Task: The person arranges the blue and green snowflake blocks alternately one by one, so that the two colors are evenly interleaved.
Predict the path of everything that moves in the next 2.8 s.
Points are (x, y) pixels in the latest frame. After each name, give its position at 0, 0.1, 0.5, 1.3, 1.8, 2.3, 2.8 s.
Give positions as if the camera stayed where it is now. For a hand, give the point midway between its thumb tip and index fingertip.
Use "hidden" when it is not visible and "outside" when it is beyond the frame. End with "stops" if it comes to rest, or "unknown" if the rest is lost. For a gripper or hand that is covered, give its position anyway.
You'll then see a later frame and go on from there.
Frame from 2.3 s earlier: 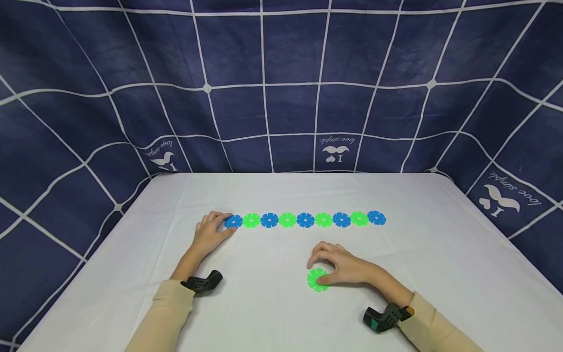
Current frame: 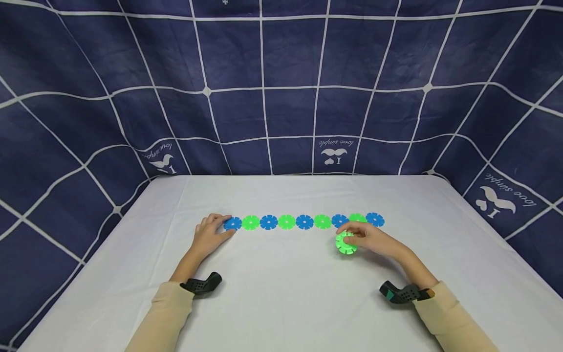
green snowflake block: (347, 242) (351, 240) (367, 225) (395, 213) (393, 215) (394, 215) hidden
right hand: (338, 240) (342, 236) (360, 219) (397, 208) (398, 213) (399, 215) unknown

